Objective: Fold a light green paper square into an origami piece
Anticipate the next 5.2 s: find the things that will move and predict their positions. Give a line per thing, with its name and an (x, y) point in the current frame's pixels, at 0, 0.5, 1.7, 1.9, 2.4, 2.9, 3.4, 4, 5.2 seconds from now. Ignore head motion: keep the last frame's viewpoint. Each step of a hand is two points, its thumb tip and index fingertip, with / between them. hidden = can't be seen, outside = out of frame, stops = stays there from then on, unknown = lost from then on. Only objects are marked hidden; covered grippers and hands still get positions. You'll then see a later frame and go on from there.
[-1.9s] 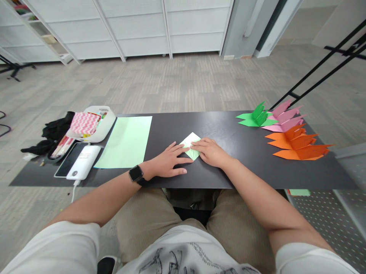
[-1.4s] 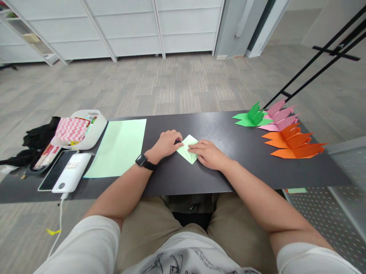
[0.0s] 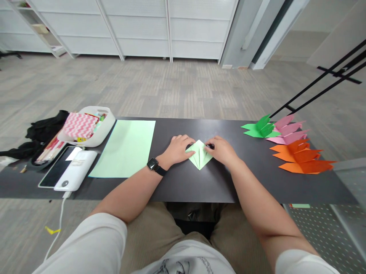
left hand: (194, 152)/(195, 145) (194, 149)/(194, 147) (192, 149)/(193, 152) (194, 150)/(194, 151) (194, 151)/(193, 153) (191, 158)/(196, 153) (192, 162)/(199, 155) (192, 164)/(197, 156) (190, 147)/(195, 143)
right hand: (206, 148)/(204, 146) (204, 149)/(203, 146) (205, 150)/(202, 152) (204, 150)/(203, 151) (205, 150)/(203, 152) (207, 155)/(202, 154) (206, 157)/(202, 154) (208, 160)/(200, 155) (202, 151)/(199, 141)

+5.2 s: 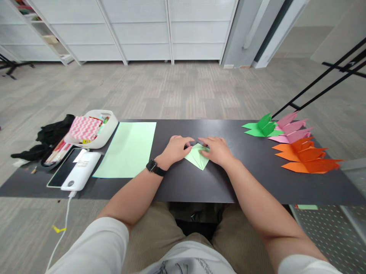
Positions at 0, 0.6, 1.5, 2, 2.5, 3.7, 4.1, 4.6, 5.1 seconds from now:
left hand: (190, 147)/(194, 143) (193, 151)/(194, 147) (194, 153)/(196, 148) (198, 152)/(197, 150) (196, 151)/(197, 147) (197, 166)/(197, 159) (196, 161)/(195, 162) (198, 157)/(194, 155) (198, 153)/(200, 151)
right hand: (202, 151)/(199, 141) (201, 152)/(198, 149) (211, 153)/(204, 155) (206, 156)/(205, 155) (206, 154)/(202, 151) (206, 159)/(201, 156) (207, 164)/(202, 160) (207, 153)/(205, 155) (206, 151)/(203, 153)

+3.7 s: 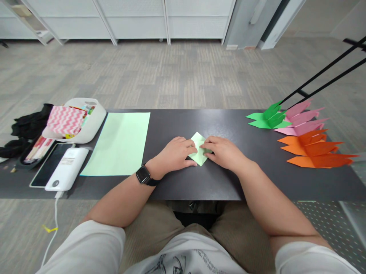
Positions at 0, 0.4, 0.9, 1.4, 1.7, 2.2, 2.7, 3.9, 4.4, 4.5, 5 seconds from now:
light green origami paper: (198, 149) (199, 149) (199, 150) (200, 155) (199, 158) (198, 161) (199, 159) (198, 151) (199, 155) (199, 154) (200, 150)
left hand: (196, 162)/(196, 154) (194, 157)/(194, 157) (197, 153)/(193, 151) (197, 148)/(199, 145) (196, 144)/(200, 143) (196, 145)/(197, 145) (196, 145)/(197, 144) (186, 145)/(192, 142) (190, 146)/(191, 145) (190, 145)/(190, 143) (185, 141)/(194, 137)
right hand: (206, 154)/(200, 150) (207, 159)/(202, 155) (208, 147)/(205, 150) (207, 146)/(203, 148) (204, 147)/(201, 149) (203, 149)/(202, 152) (203, 147)/(201, 148) (206, 143)/(199, 142) (204, 147)/(199, 141) (205, 146)/(200, 140) (207, 143)/(206, 142)

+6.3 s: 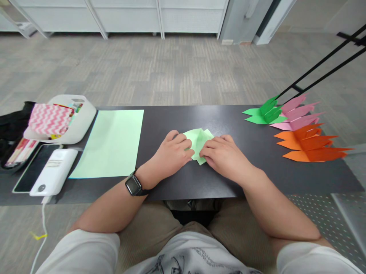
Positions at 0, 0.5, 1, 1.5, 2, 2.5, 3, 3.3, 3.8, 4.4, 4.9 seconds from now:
light green origami paper: (198, 144) (198, 145) (199, 145) (200, 146) (204, 141) (205, 140) (201, 141) (201, 141) stops
left hand: (191, 157)/(188, 155) (192, 155)/(187, 158) (194, 155)/(193, 154) (191, 148)/(193, 146) (190, 146)/(194, 144) (200, 156)/(204, 154) (198, 166)/(199, 154) (200, 167)/(200, 154) (203, 172)/(205, 155) (198, 168)/(197, 150) (188, 159)/(184, 147)
right hand: (205, 155)/(204, 159) (205, 154)/(203, 160) (205, 154)/(204, 154) (206, 148)/(203, 148) (202, 163)/(196, 153) (202, 162)/(198, 153) (205, 164)/(201, 153) (210, 163)/(209, 151) (214, 158)/(212, 148) (202, 161)/(199, 152) (202, 161)/(198, 151)

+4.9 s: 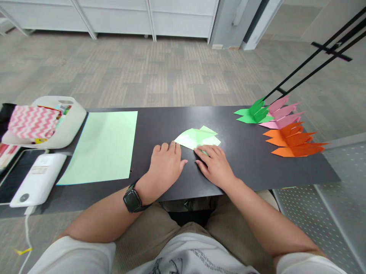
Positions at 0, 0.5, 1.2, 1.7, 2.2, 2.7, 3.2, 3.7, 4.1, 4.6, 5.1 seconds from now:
left hand: (184, 159)/(179, 147) (187, 165)/(185, 147) (198, 172)/(197, 150) (196, 171)/(193, 151) (197, 170)/(193, 149) (192, 167)/(184, 148) (188, 165)/(180, 147) (183, 159)/(174, 150) (196, 171)/(192, 150) (193, 169)/(192, 150) (194, 175)/(192, 150)

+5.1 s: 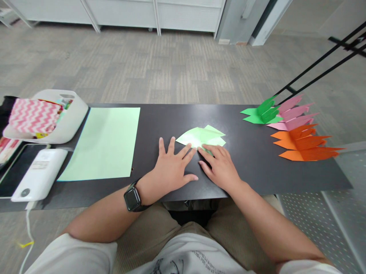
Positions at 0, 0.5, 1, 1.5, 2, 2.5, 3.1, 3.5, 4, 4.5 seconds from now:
light green origami paper: (202, 138) (202, 138) (202, 138) (203, 139) (202, 139) (202, 139) (203, 138) (201, 139) (199, 144) (200, 152)
left hand: (196, 176)/(195, 150) (199, 170)/(197, 150) (202, 171)/(200, 151) (188, 158)/(189, 147) (175, 151)/(178, 143) (171, 148)/(169, 142) (202, 172)/(207, 157) (201, 167)/(203, 153) (195, 155)/(193, 153) (193, 153)/(194, 151)
right hand: (201, 162)/(197, 149) (203, 161)/(198, 149) (206, 160)/(201, 151) (206, 159)/(201, 153) (206, 159)/(200, 153) (206, 160)/(200, 153) (206, 160)/(201, 153) (211, 157)/(205, 152) (213, 164)/(208, 162) (220, 149)/(214, 142)

